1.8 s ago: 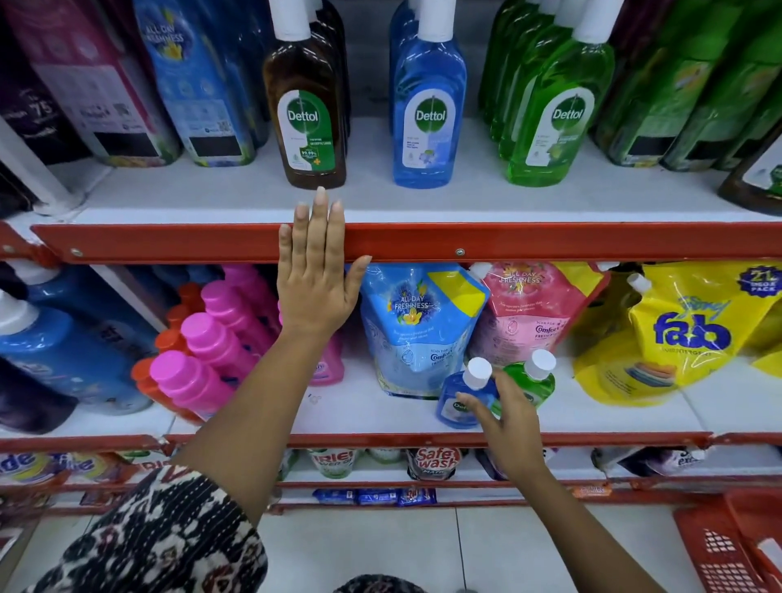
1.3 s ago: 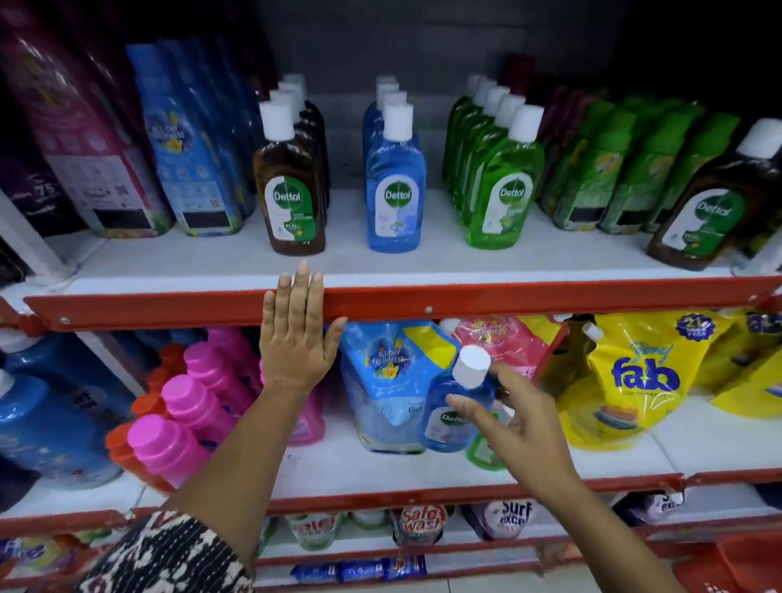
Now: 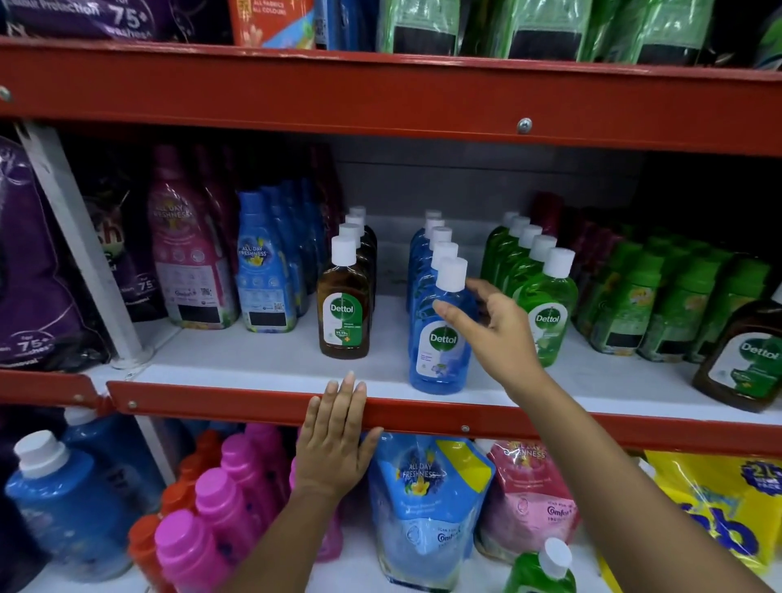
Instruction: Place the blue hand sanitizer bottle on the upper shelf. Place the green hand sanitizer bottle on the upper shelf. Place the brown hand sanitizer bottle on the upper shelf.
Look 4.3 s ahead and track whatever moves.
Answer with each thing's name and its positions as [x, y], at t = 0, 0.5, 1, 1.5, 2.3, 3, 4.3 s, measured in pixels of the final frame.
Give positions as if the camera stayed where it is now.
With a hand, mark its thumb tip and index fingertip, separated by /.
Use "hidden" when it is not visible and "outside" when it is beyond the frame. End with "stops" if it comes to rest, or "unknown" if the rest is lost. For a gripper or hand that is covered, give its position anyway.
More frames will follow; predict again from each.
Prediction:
green Dettol bottle: [540, 577] [540, 577] [540, 577] outside [690, 393] [566, 340] [560, 339]
right hand: [437, 305]/[444, 286] [489, 461]/[528, 403] outside/[561, 547] outside/[549, 565] [667, 367]/[671, 326] [560, 324]/[577, 301] [747, 357]/[781, 367]

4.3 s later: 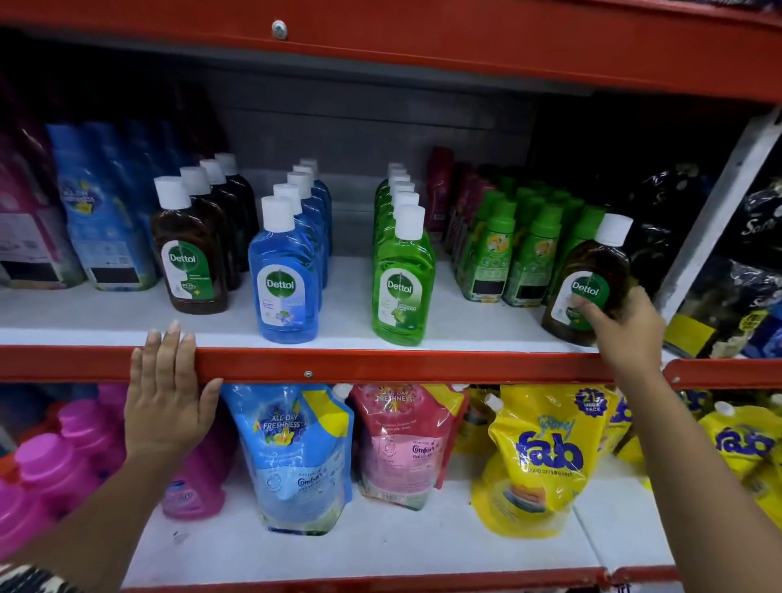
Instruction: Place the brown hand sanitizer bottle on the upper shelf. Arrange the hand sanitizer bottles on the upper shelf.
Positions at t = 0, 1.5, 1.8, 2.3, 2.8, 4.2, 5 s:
brown Dettol bottle: [588, 286] [218, 277] [167, 270] [175, 277] [163, 276] stops
left hand: [213, 365]/[179, 329] [143, 368]/[91, 322] [140, 370]/[93, 323] [145, 368]/[105, 322] [6, 261]/[116, 267] [162, 279]/[225, 289] [176, 265]/[252, 283]
right hand: [574, 295]/[605, 302] [210, 297]/[224, 277] [154, 289]/[177, 268] [158, 290]/[189, 276] [160, 272]/[198, 267] [321, 286]/[331, 272] [297, 279]/[278, 290]

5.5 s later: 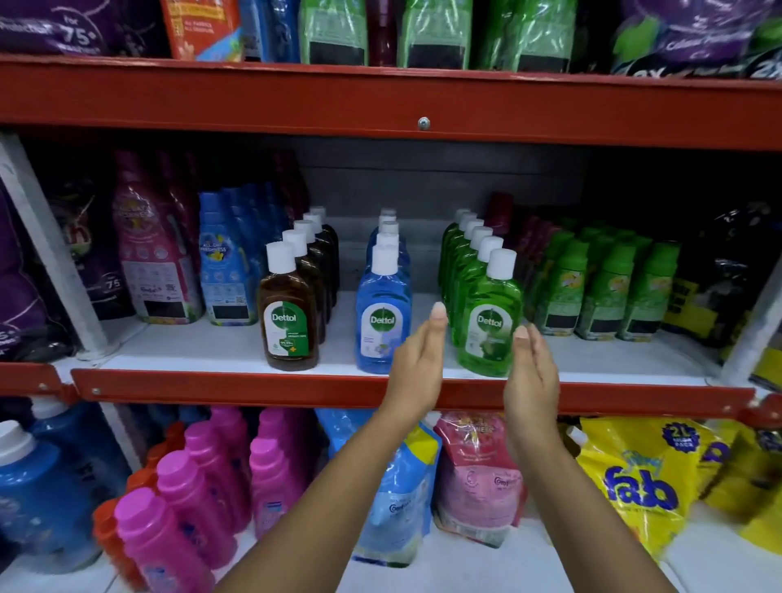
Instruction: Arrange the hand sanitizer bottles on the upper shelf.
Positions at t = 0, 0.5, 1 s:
left hand: [446, 304]/[465, 323] [469, 286]/[500, 326] [483, 295]/[480, 321]
right hand: [520, 331]/[523, 318] [521, 322]/[499, 319] [522, 327]/[499, 322]

